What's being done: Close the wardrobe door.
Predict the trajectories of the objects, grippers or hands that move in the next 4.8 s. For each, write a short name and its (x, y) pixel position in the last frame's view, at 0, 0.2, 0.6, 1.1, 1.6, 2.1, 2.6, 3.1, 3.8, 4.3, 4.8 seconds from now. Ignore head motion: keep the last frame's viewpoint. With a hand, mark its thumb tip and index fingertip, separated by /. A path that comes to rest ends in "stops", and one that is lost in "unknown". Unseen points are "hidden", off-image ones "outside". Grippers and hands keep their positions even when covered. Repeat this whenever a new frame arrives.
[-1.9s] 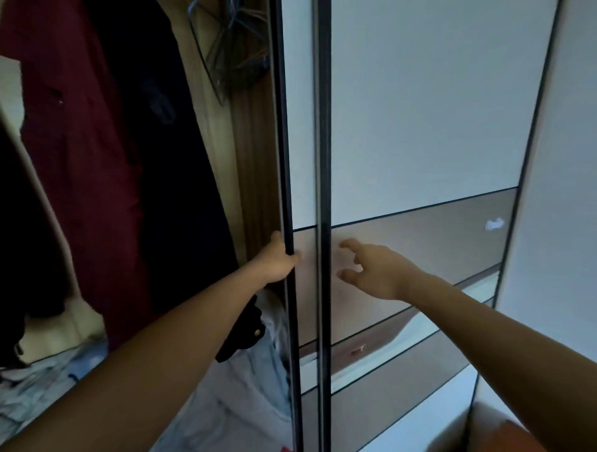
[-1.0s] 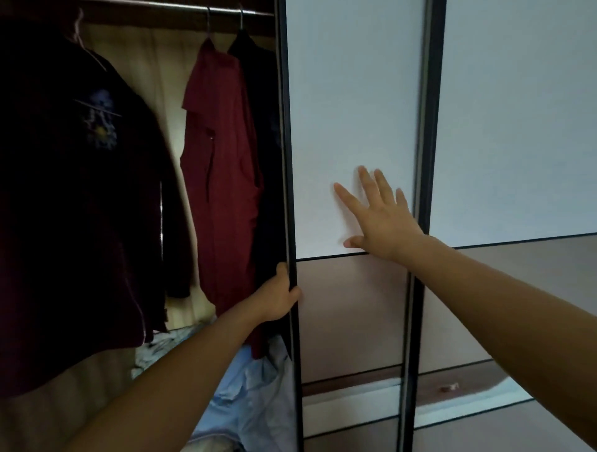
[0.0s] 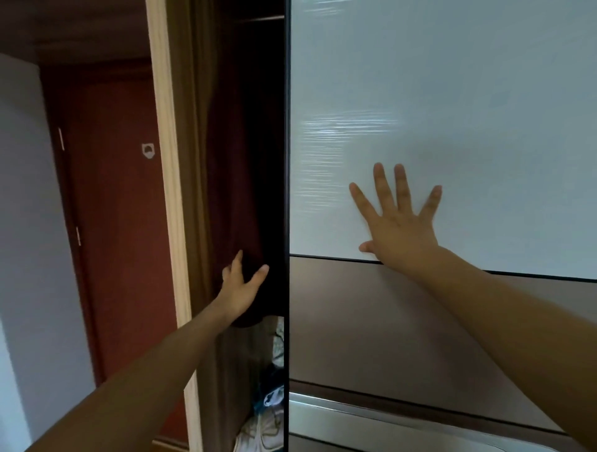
white and taupe sliding wardrobe door without handle: (448, 238) (425, 235) (389, 235) (357, 228) (367, 225) (391, 246) stops
left hand: (267, 263)/(241, 250) (277, 257)/(258, 244) (268, 259)/(239, 235) (246, 281)/(233, 226) (241, 280)/(231, 227) (349, 358)/(346, 339) outside outside outside outside outside
right hand: (359, 246)/(359, 181) (339, 244)/(337, 181) (305, 241)/(301, 181) (273, 238)/(269, 184) (280, 241)/(262, 200) (434, 376)/(438, 361) outside unknown

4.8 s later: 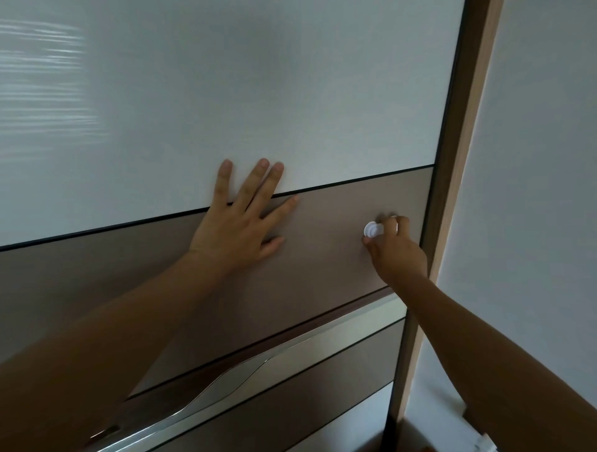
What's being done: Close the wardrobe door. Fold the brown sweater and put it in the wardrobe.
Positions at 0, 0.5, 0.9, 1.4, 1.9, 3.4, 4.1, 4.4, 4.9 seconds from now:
white and taupe sliding wardrobe door with small white handle: (215, 210) (110, 225) outside outside outside outside outside outside hidden
left hand: (284, 231)/(295, 188) (172, 260)/(178, 207) (41, 310)/outside outside outside unknown
right hand: (369, 233)/(386, 224) (316, 274)/(320, 247) (248, 306)/(239, 273) (117, 337)/(104, 302) outside outside unknown

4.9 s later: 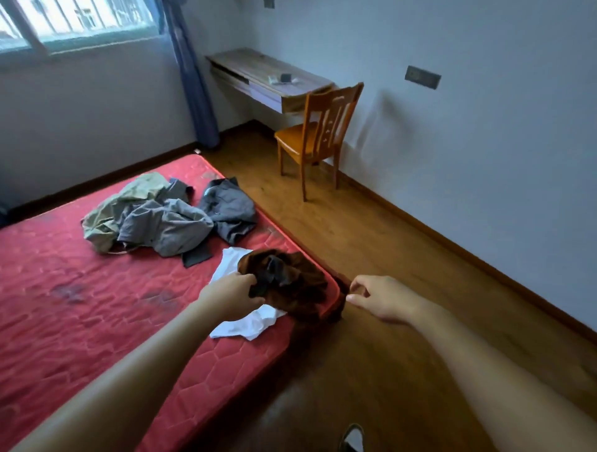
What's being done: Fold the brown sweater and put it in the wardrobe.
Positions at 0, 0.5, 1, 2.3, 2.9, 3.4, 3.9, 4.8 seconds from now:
brown sweater with grey trim: (285, 280) (285, 280) (285, 280) (268, 225) (176, 215) outside outside outside
left hand: (265, 298)/(255, 289) (252, 292)/(241, 284) (254, 291)/(250, 284) (215, 240)/(210, 232) outside unknown
right hand: (347, 296)/(351, 292) (305, 264)/(306, 260) (289, 265)/(291, 258) (272, 184)/(271, 189) (181, 143)/(179, 127) (62, 139)/(49, 133) outside outside

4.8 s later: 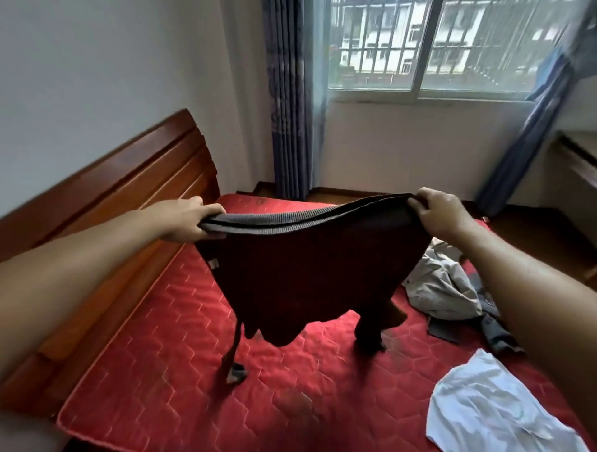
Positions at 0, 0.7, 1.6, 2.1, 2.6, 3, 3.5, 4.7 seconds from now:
brown sweater with grey trim: (308, 270) (279, 269) (298, 152) (292, 279) (291, 343) (291, 353) (294, 356) (317, 335)
left hand: (222, 239)/(222, 220) (232, 212)/(228, 211) (236, 124)/(233, 114) (241, 292)/(246, 288) (228, 405)/(237, 408) (223, 426)/(232, 433) (285, 362)/(298, 341) (343, 290)/(346, 283)
right hand: (410, 200)/(416, 208) (347, 231)/(367, 239) (376, 117)/(378, 107) (337, 302)/(339, 296) (333, 434)/(324, 431) outside (327, 348)/(324, 337) (343, 323)/(351, 311)

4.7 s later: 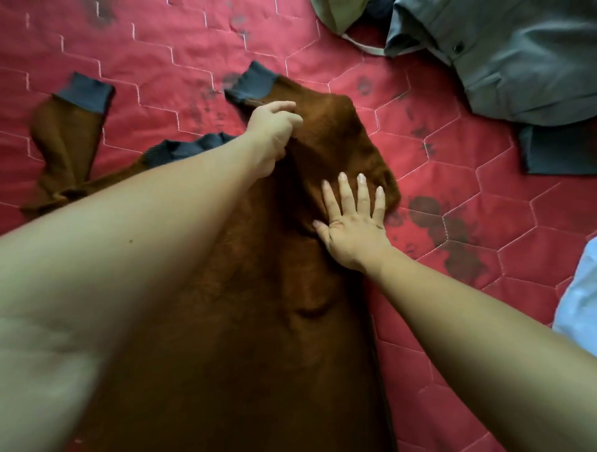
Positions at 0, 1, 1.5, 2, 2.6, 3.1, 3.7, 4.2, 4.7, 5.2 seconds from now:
brown sweater with grey trim: (261, 280) (208, 340) (224, 337) (221, 332) (226, 335) (234, 323) (216, 337) (164, 347) (128, 357) (193, 339)
left hand: (296, 134)/(298, 110) (267, 396)/(258, 349) outside outside (273, 216)/(281, 182) (299, 226)/(293, 187) (111, 283)/(94, 258) (28, 253)/(10, 259) outside (80, 354)/(99, 341)
right hand: (317, 220)/(328, 182) (271, 399)/(272, 368) outside outside (340, 252)/(313, 265) (328, 280)/(335, 251) (215, 333)/(201, 279) (141, 330)/(100, 293) (137, 332)/(105, 295) (58, 296)/(91, 269)

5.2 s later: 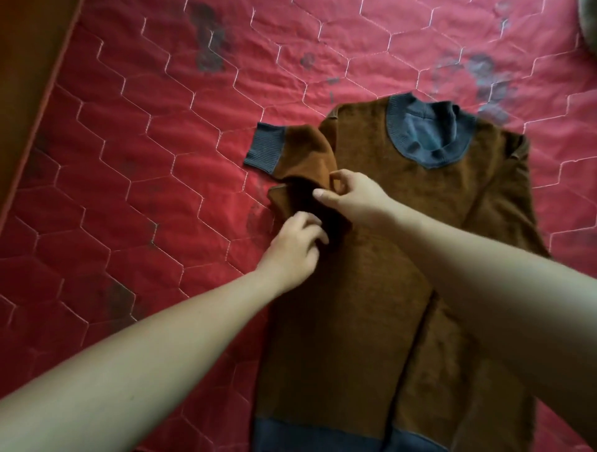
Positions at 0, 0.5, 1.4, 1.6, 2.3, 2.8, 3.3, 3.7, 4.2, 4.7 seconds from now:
brown sweater with grey trim: (396, 270) (409, 280) (406, 272) (403, 269) (400, 266) (400, 272) (393, 252) (387, 250) (398, 264) (395, 267)
left hand: (309, 246)/(322, 242) (279, 240)/(307, 202) (336, 380)/(331, 366) (371, 418)/(372, 406) (343, 356)/(340, 318) (308, 222)/(279, 205) (287, 217)/(280, 197) (282, 214)/(273, 205) (324, 265)/(318, 222) (367, 390)/(351, 357)
right hand: (316, 193)/(328, 181) (367, 276)/(353, 269) (375, 314)/(370, 295) (373, 335)/(387, 323) (397, 413)/(389, 386) (358, 212)/(370, 202) (313, 130)/(323, 112) (325, 134)/(335, 106) (385, 341)/(400, 303) (437, 414)/(453, 390)

